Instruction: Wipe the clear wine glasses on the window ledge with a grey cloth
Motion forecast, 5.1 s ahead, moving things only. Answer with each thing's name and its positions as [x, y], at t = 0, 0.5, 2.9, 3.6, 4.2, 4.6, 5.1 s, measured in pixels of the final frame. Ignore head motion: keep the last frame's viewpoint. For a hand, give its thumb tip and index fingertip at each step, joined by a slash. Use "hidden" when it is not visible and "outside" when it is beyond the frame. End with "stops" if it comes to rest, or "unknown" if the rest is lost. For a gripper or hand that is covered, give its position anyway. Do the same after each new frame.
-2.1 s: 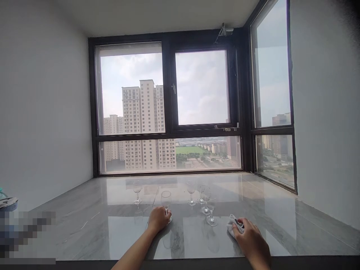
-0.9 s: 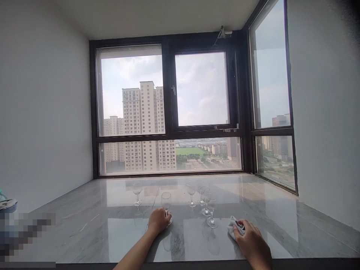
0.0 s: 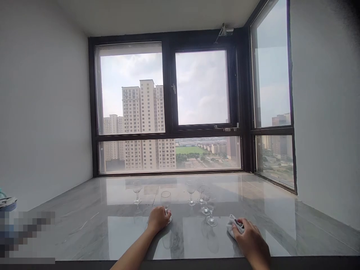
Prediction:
grey cloth: [233, 225] [234, 225] [175, 198] [180, 221] [234, 225] [238, 228] [238, 224]
clear wine glass: [166, 204] [168, 206] [180, 216] [166, 211] [177, 213] [181, 210] [185, 203]
left hand: [169, 210]/[165, 217] [172, 216]/[168, 223] [185, 225]/[183, 237] [177, 213]/[174, 224] [183, 222]/[178, 230] [186, 223]/[180, 229] [188, 218]/[184, 220]
right hand: [235, 224]/[236, 223] [236, 224]/[236, 223] [178, 189]/[179, 183] [185, 212]/[188, 211] [239, 223]/[244, 215] [243, 223]/[246, 216] [243, 223]/[244, 218]

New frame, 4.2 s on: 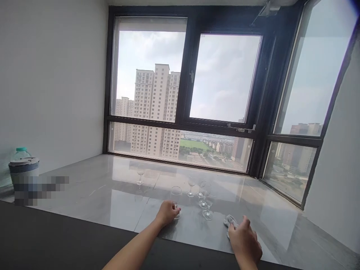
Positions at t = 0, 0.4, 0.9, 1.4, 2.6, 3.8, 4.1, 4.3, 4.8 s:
clear wine glass: [175, 200] [186, 203] [195, 199] [204, 194] [191, 192] stops
clear wine glass: [140, 175] [140, 175] [140, 175] [140, 175] hidden [176, 200] stops
left hand: [179, 210]/[174, 215] [183, 211]/[176, 215] [185, 207]/[181, 208] [192, 202]/[186, 201] unknown
right hand: [234, 222]/[241, 216] [238, 223]/[243, 217] [239, 223]/[240, 219] [239, 223]/[242, 220] [239, 224]/[241, 221] [237, 223]/[239, 222] stops

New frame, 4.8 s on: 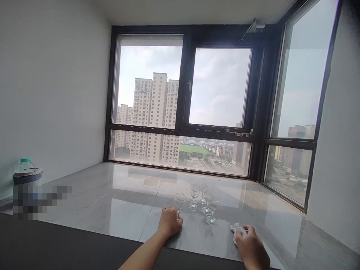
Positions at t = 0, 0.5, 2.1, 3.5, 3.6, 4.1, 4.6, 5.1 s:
grey cloth: [237, 231] [238, 231] [177, 189] hidden hidden hidden hidden [176, 192]
right hand: [242, 229]/[243, 228] [242, 229]/[243, 228] [182, 190]/[180, 177] [168, 189]/[175, 182] [167, 188]/[175, 182] [168, 187]/[174, 189] [169, 188]/[175, 183] [181, 182]/[181, 179]

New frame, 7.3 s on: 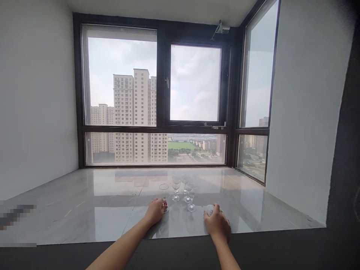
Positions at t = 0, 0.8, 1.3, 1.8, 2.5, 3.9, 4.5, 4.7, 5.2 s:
clear wine glass: [176, 189] [176, 189] [150, 186] [129, 182] [123, 185] stops
clear wine glass: [164, 195] [165, 190] [138, 187] [117, 184] [112, 187] [119, 187] stops
clear wine glass: [191, 200] [191, 200] [191, 200] [191, 200] [191, 200] [190, 201] [170, 202] [147, 204] [113, 204]
left hand: [165, 206]/[166, 206] [179, 204]/[181, 200] [152, 197]/[153, 196] [132, 192]/[131, 192] [126, 194]/[124, 196] [193, 208]/[187, 201] [171, 203]/[170, 205] [150, 206]/[147, 208] [116, 205]/[113, 208]

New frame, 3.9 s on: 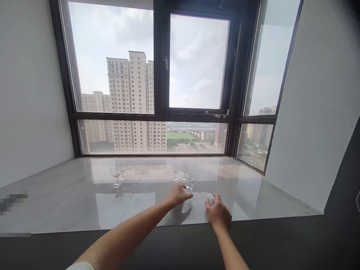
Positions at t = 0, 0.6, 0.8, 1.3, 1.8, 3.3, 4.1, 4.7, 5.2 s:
clear wine glass: [189, 189] [169, 191] [145, 193] [108, 193] [104, 190] [110, 189] stops
clear wine glass: [187, 180] [187, 180] [187, 180] [187, 180] [187, 180] [175, 180] [138, 175] [131, 173] [131, 171]
left hand: [192, 196]/[186, 189] [170, 192]/[169, 193] [148, 194]/[145, 197] [113, 194]/[110, 196] [110, 190]/[105, 192] [179, 200]/[180, 194] [143, 190]/[142, 185] [139, 184]/[136, 180] [154, 185]/[149, 180]

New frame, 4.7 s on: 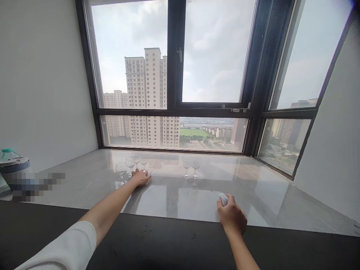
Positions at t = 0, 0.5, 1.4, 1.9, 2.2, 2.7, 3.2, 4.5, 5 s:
clear wine glass: [186, 169] [186, 169] [180, 171] [143, 167] [141, 168] [143, 169] [143, 169] hidden hidden
clear wine glass: [195, 170] [195, 170] [195, 170] [195, 170] [195, 170] [195, 170] [195, 170] [126, 189] [123, 186]
left hand: [151, 176]/[148, 172] [165, 178]/[160, 173] [184, 170]/[183, 163] [146, 170]/[145, 161] [143, 171]/[143, 159] [149, 161]/[145, 149] [198, 169]/[184, 159] [140, 191]/[139, 192] [133, 192]/[136, 190]

